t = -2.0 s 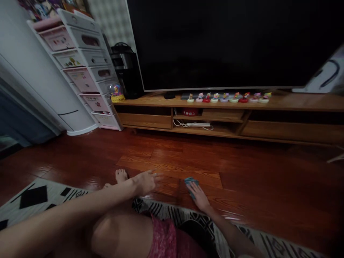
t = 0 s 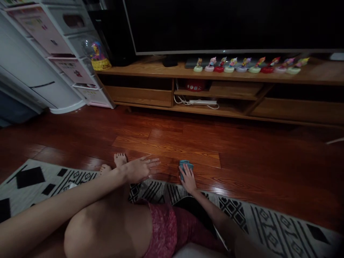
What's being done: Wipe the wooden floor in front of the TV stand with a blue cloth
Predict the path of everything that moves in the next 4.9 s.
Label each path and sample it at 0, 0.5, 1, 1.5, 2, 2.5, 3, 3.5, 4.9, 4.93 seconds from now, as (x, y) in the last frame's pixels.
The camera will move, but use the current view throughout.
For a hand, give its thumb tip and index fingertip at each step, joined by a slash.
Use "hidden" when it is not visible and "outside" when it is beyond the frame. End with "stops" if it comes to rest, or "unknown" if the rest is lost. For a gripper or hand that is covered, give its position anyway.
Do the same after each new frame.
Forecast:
blue cloth: (186, 168) (217, 164) (179, 155) (203, 169) (178, 156) (184, 151) (181, 158) (178, 172) (203, 162) (208, 160)
left hand: (151, 177)/(161, 174) (148, 176)/(157, 174) (150, 175)/(160, 171) (148, 180)/(159, 176) (148, 182)/(159, 177) (150, 182)/(160, 177) (150, 183)/(163, 177) (150, 183)/(162, 178) (151, 187)/(164, 178) (151, 187)/(164, 178)
right hand: (181, 176)/(179, 166) (209, 168)/(213, 161) (180, 166)/(174, 156) (195, 174)/(198, 165) (173, 165)/(172, 156) (179, 156)/(179, 149) (175, 167)/(175, 159) (175, 184)/(172, 173) (201, 170)/(198, 162) (204, 168)/(202, 160)

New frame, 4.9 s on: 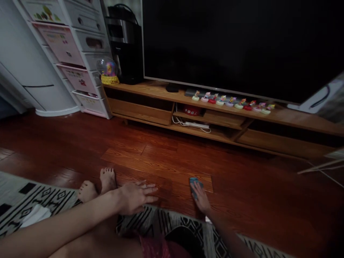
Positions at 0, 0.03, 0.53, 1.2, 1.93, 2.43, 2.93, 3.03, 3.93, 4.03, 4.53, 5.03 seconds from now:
blue cloth: (196, 184) (201, 183) (179, 160) (178, 167) (174, 172) (168, 186) (167, 188) (169, 192) (169, 179) (169, 172) (172, 190) (174, 194)
left hand: (144, 211)/(159, 201) (144, 211)/(159, 201) (144, 210)/(157, 200) (142, 207)/(151, 198) (144, 205)/(155, 200) stops
right hand: (194, 194)/(190, 185) (197, 191)/(195, 182) (172, 164)/(175, 157) (175, 175)/(173, 166) (170, 183)/(168, 173) (166, 199)/(162, 186) (165, 202)/(160, 189) (167, 207)/(162, 192) (163, 192)/(162, 181) (163, 183)/(163, 173) (169, 203)/(166, 190) (170, 207)/(167, 193)

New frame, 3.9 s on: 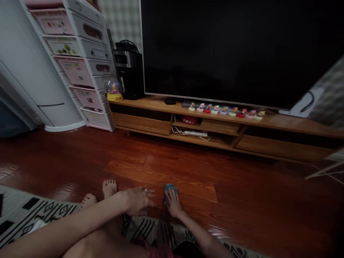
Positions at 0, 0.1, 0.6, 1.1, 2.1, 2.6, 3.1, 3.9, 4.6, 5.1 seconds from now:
blue cloth: (171, 191) (171, 182) (175, 203) (176, 207) (168, 193) (199, 199) (194, 184) (190, 191) (163, 182) (205, 185)
left hand: (146, 217)/(155, 212) (146, 216)/(155, 211) (146, 216)/(155, 211) (147, 216)/(156, 211) (147, 218)/(158, 212) (148, 217)/(157, 213) (148, 217)/(157, 212) (148, 217)/(157, 211) (150, 219)/(157, 213) (151, 220)/(163, 209)
right hand: (166, 205)/(164, 192) (165, 195)/(165, 184) (172, 217)/(169, 202) (174, 222)/(170, 206) (167, 204)/(162, 195) (190, 205)/(193, 195) (190, 192)/(188, 183) (187, 202)/(184, 190) (158, 194)/(157, 183) (201, 195)/(198, 184)

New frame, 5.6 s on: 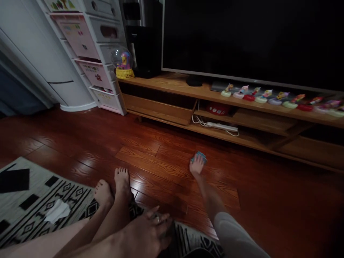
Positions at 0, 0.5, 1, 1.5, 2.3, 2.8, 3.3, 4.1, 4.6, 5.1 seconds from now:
blue cloth: (199, 158) (149, 173) (221, 182) (188, 196) (186, 195) (185, 202) (180, 187) (188, 195) (186, 180) (185, 184)
left hand: (152, 239)/(168, 228) (159, 252)/(174, 241) (168, 249)/(180, 232) (175, 235)/(182, 233) (176, 239)/(187, 228) (175, 234)/(187, 225) (175, 227)/(186, 218) (171, 231)/(183, 221) (172, 232)/(183, 223) (173, 236)/(185, 227)
right hand: (192, 161)/(196, 155) (149, 186)/(144, 174) (213, 189)/(214, 177) (185, 213)/(181, 195) (182, 210)/(179, 194) (179, 218)/(176, 202) (172, 202)/(171, 187) (182, 212)/(180, 194) (179, 190)/(180, 177) (180, 197)/(179, 183)

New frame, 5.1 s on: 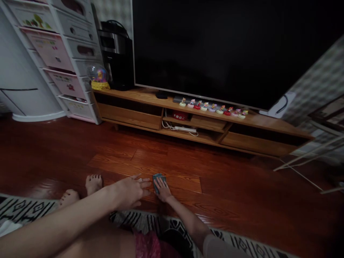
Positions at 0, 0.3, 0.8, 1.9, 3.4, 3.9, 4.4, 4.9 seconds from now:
blue cloth: (159, 181) (155, 185) (157, 178) (163, 200) (185, 192) (192, 204) (188, 209) (234, 212)
left hand: (140, 205)/(150, 198) (140, 205)/(151, 197) (138, 207)/(148, 200) (136, 201)/(146, 197) (170, 243)/(175, 228) (183, 257)/(185, 240) stops
right hand: (154, 193)/(154, 181) (150, 199)/(149, 187) (151, 189)/(151, 178) (158, 213)/(156, 199) (179, 200)/(180, 189) (188, 214)/(187, 201) (190, 223)/(184, 208) (224, 210)/(230, 203)

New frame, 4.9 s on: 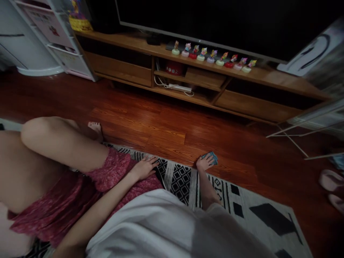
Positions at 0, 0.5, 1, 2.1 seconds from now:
blue cloth: (210, 158) (168, 149) (207, 159) (151, 149)
right hand: (202, 156)/(209, 153) (167, 157)/(164, 149) (199, 158)/(204, 152) (151, 157)/(147, 150)

